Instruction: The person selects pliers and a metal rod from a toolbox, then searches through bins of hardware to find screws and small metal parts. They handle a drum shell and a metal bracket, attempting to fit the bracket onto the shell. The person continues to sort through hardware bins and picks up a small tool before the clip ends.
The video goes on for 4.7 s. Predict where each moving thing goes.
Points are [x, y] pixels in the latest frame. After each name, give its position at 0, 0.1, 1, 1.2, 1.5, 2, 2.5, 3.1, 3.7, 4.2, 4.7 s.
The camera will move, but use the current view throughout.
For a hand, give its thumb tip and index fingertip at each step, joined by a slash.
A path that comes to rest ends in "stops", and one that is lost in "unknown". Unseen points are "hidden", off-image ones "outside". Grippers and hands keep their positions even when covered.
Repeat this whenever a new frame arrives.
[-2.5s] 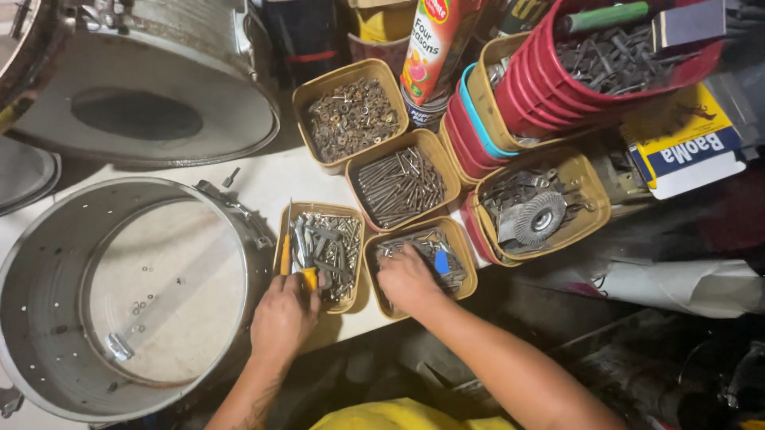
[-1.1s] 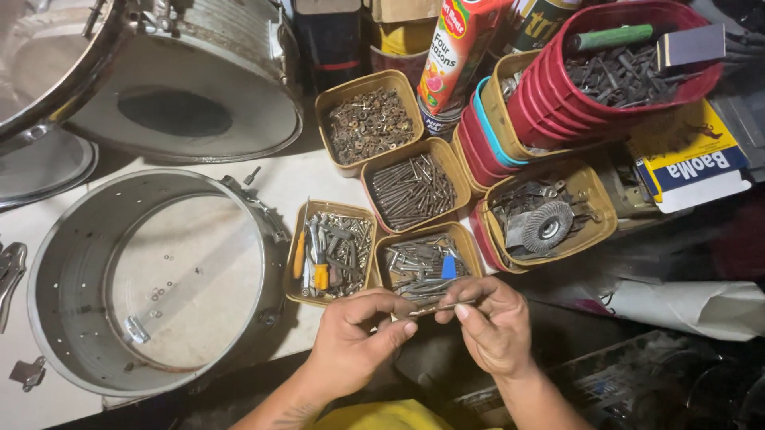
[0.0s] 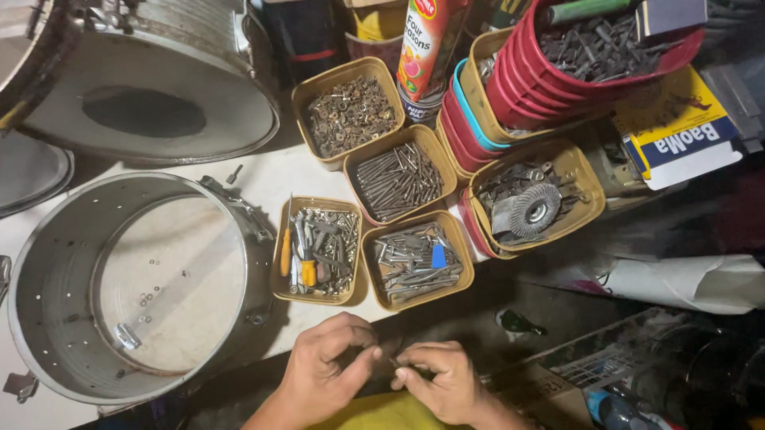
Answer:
thin metal drill bit: [392, 361] [392, 363] [419, 330] [428, 322] [438, 321] [448, 324] stops
left hand: [380, 347]/[374, 348] [379, 347]/[374, 348] [435, 277]/[438, 256] [431, 277]/[448, 232] [410, 269]/[416, 260] [396, 281]/[413, 231] [426, 284]/[410, 229] [397, 262]/[411, 238] [394, 263]/[403, 255] [396, 280]/[390, 287] [446, 284]/[429, 249]
right hand: [397, 369]/[397, 371] [396, 370]/[396, 371] [436, 343]/[432, 336] [445, 335]/[445, 332] [454, 330]/[453, 327] [462, 337]/[468, 340] stops

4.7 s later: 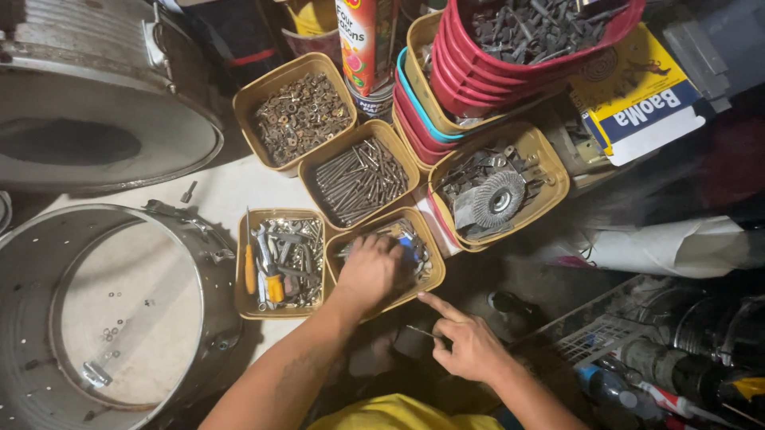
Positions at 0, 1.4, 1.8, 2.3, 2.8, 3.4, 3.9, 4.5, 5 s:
thin metal drill bit: [422, 332] [437, 303] [435, 304] [432, 306] [430, 307] [430, 309] [428, 309] [431, 309] [427, 329]
small blue plastic piece: [406, 242] hidden [415, 288] [416, 289] [416, 289] [410, 283] [404, 278] stops
left hand: [418, 285]/[399, 251] [433, 326]/[414, 270] [421, 300]/[398, 256] [423, 325]/[407, 270] [399, 286]/[398, 268] [400, 286]/[391, 251] [414, 305]/[385, 247] [388, 299]/[387, 265] [384, 308]/[387, 263]
right hand: [437, 343]/[446, 344] [442, 323]/[444, 334] [439, 321]/[428, 322] [436, 324]/[425, 331] [435, 324]/[428, 333] [436, 327]/[431, 335] [435, 324]/[429, 334] [431, 323]/[420, 328] [424, 353]/[421, 359]

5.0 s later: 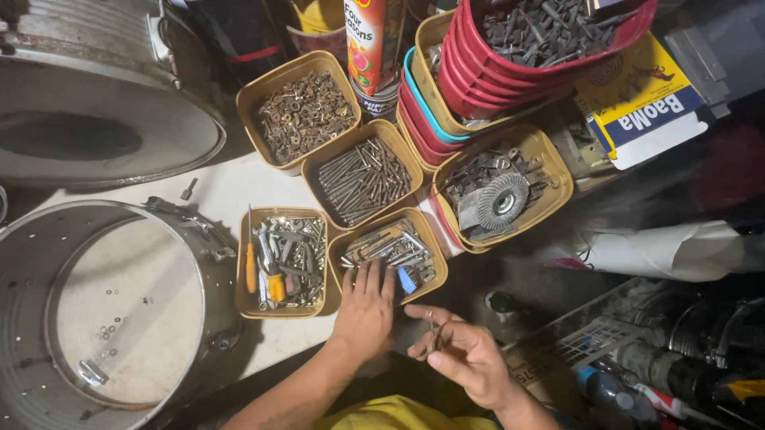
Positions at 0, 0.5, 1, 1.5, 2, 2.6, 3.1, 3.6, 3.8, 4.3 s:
thin metal drill bit: [433, 332] [430, 344] [434, 347] [424, 351] [365, 402] hidden hidden outside hidden hidden
left hand: [386, 309]/[389, 265] [428, 333]/[426, 329] [433, 345]/[426, 342] [420, 346]/[411, 348] [351, 409]/[338, 412] outside outside outside outside outside
right hand: [430, 356]/[426, 362] [425, 361]/[426, 361] [432, 350]/[438, 353] [418, 363]/[426, 368] [376, 400]/[379, 408] outside outside outside outside outside

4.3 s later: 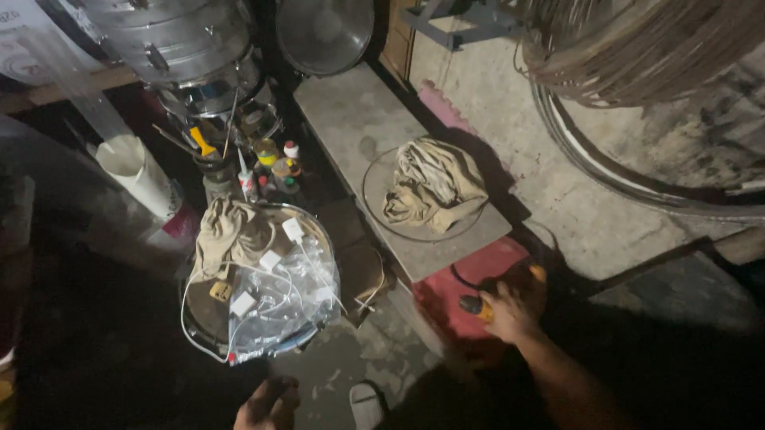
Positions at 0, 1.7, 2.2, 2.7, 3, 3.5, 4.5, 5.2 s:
orange corded electric drill: [502, 305] hidden hidden hidden hidden outside outside outside
right hand: [487, 326]/[481, 295] [521, 281]/[511, 271] unknown

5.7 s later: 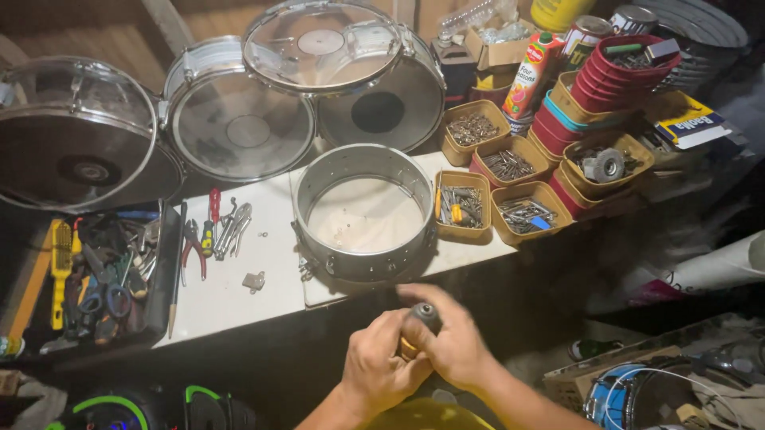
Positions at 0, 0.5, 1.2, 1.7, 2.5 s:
left hand: [428, 345]/[417, 321] [426, 348]/[415, 336] [428, 352]/[419, 328] [430, 356]/[415, 332] [433, 352]/[423, 323]
right hand: [404, 326]/[407, 298] [415, 344]/[406, 327] [423, 355]/[416, 329] [430, 354]/[412, 303] [406, 342]/[427, 310]

